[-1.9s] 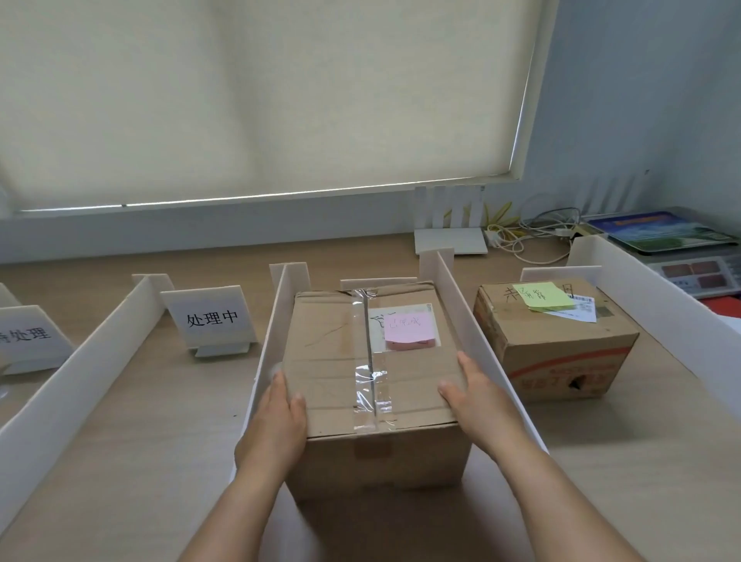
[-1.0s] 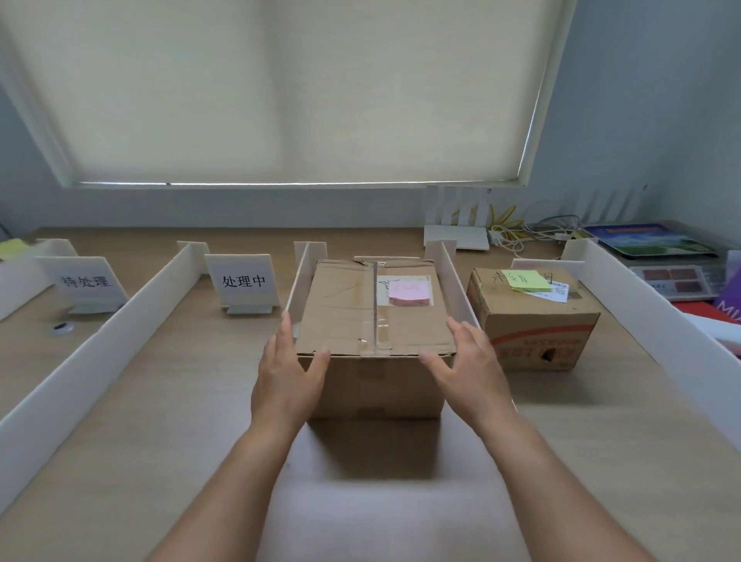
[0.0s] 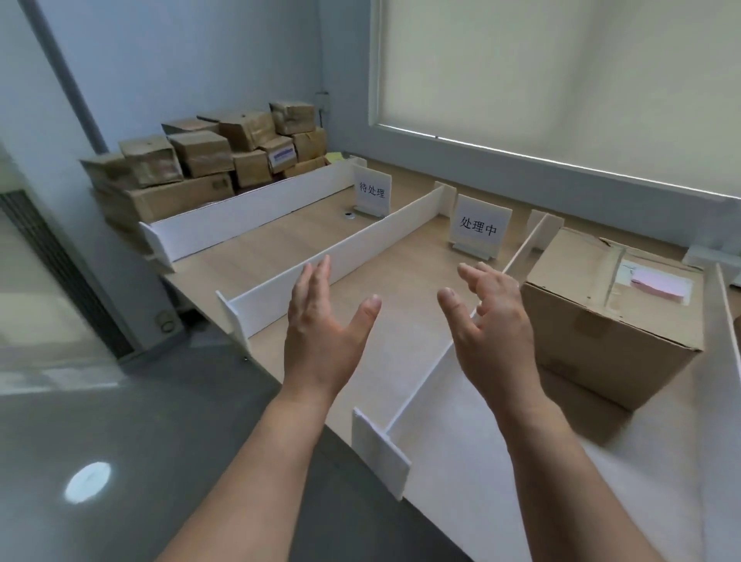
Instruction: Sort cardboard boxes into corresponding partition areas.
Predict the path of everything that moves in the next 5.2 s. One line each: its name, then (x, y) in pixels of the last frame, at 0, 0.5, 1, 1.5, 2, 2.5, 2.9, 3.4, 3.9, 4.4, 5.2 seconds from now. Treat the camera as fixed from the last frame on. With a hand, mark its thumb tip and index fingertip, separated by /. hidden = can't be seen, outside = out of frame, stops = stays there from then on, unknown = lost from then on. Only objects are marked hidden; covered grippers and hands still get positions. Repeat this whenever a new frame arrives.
small box with green note and red-marked label: (150, 160) (150, 160) (150, 160) (150, 160) (150, 160) (147, 157) (142, 157) (129, 148) (134, 165) (132, 168) (124, 165)
left hand: (374, 291)/(326, 245) (121, 251)/(107, 237) (27, 245)/(4, 224) (40, 193)/(18, 177) (91, 147)/(79, 131) (119, 129)/(124, 127) (109, 125)/(124, 132) (95, 126)/(109, 127) (99, 141)/(109, 144) (94, 135)/(97, 140) (93, 136)/(108, 147)
right hand: (442, 288)/(457, 266) (177, 240)/(199, 230) (55, 229)/(85, 214) (95, 176)/(114, 177) (139, 144)/(153, 160) (147, 139)/(152, 165) (134, 149)/(137, 158) (120, 128)/(138, 131) (135, 153)/(146, 152) (141, 146)/(164, 155) (122, 139)/(128, 159)

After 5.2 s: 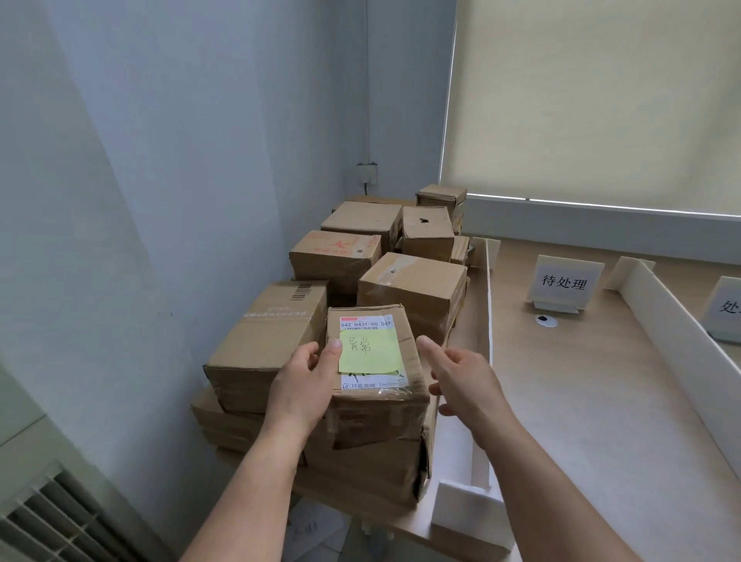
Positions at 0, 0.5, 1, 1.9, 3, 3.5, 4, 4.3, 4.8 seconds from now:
small box with green note and red-marked label: (373, 371) (365, 328) (440, 340) hidden hidden hidden hidden outside outside
left hand: (334, 337)/(325, 340) (336, 351)/(317, 312) (405, 374)/(386, 318) unknown
right hand: (418, 333)/(421, 367) (394, 363)/(402, 321) (474, 389)/(498, 340) unknown

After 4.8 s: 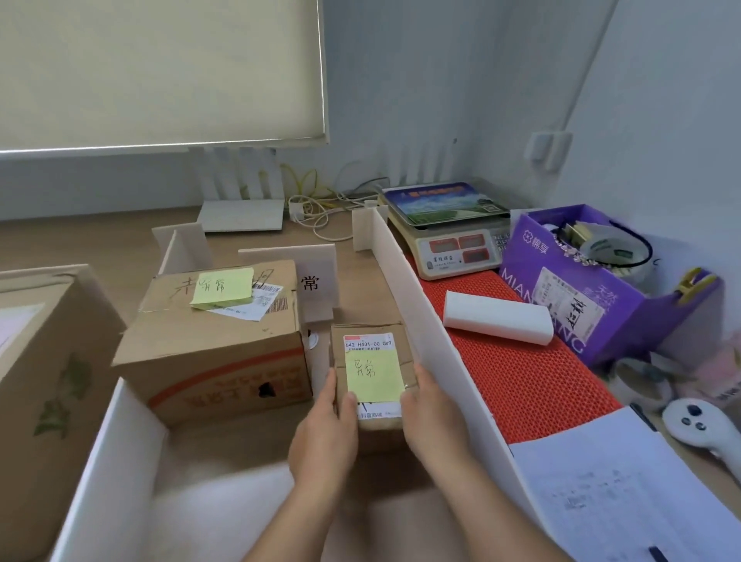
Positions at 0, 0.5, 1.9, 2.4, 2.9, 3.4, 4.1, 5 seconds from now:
small box with green note and red-marked label: (374, 377) (363, 323) hidden hidden hidden hidden hidden hidden
left hand: (347, 388)/(331, 360) (338, 332)/(322, 311) unknown
right hand: (414, 385)/(413, 355) (400, 327)/(394, 307) unknown

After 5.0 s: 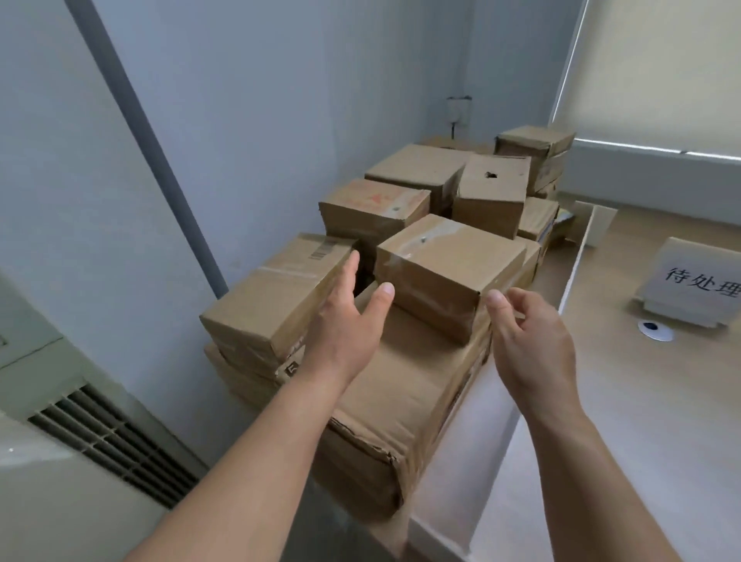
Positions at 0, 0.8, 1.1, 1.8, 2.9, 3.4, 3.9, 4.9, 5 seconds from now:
small box with green note and blue-marked label: (449, 272) (429, 293) (424, 265) (412, 295) (423, 302) (429, 273) (412, 278) outside hidden
left hand: (387, 279)/(357, 241) (377, 243)/(371, 241) (358, 202)/(364, 218) (367, 259)/(365, 264) (324, 222)/(348, 254) (386, 270)/(392, 255) (381, 284)/(376, 258) outside unknown
right hand: (493, 288)/(506, 281) (475, 263)/(487, 283) (461, 262)/(498, 226) (465, 284)/(472, 291) (503, 256)/(532, 266) (472, 277)/(477, 260) (439, 295)/(473, 272) unknown

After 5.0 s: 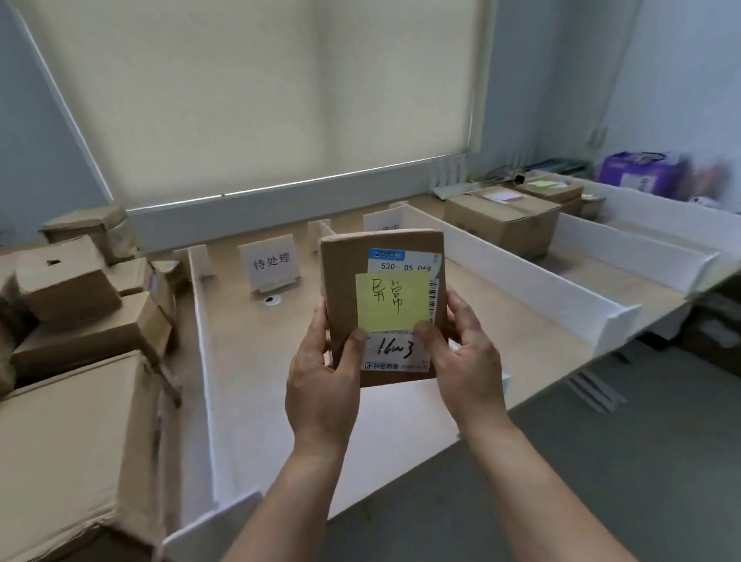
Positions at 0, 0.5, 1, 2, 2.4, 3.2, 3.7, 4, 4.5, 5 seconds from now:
small box with green note and blue-marked label: (384, 307) (639, 292) outside outside outside (619, 171) (582, 176) stops
left hand: (363, 324)/(329, 288) (625, 305)/(602, 268) (740, 258)/(719, 229) outside outside/(738, 165) (628, 166)/(610, 161) (591, 172)/(575, 168) (591, 173)/(576, 170) (609, 168)/(591, 163) (656, 178)/(637, 168)
right hand: (421, 318)/(440, 278) (687, 309)/(708, 279) outside outside outside (638, 165)/(633, 160) (601, 167)/(595, 164) (600, 170)/(594, 167) (616, 165)/(612, 159) (656, 178)/(644, 171)

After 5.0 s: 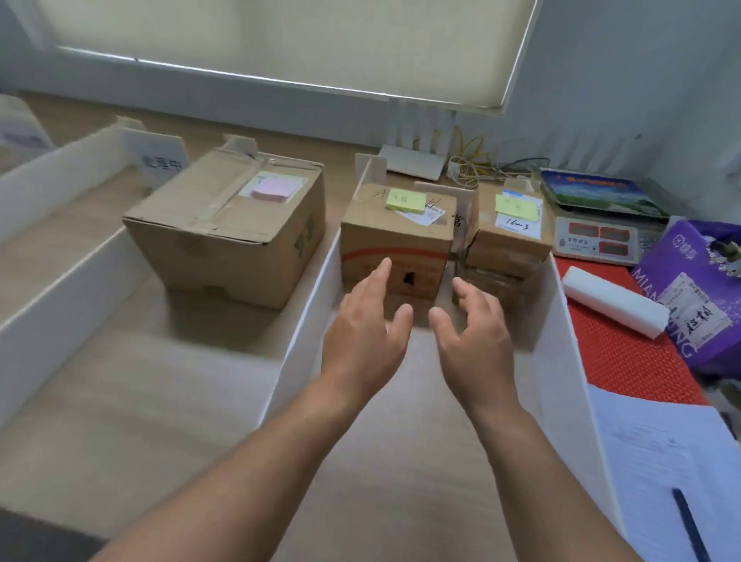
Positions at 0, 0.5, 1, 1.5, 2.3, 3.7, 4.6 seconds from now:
left hand: (406, 299)/(386, 249) (188, 422)/(127, 358) outside unknown
right hand: (435, 304)/(453, 270) (274, 377)/(293, 320) outside unknown

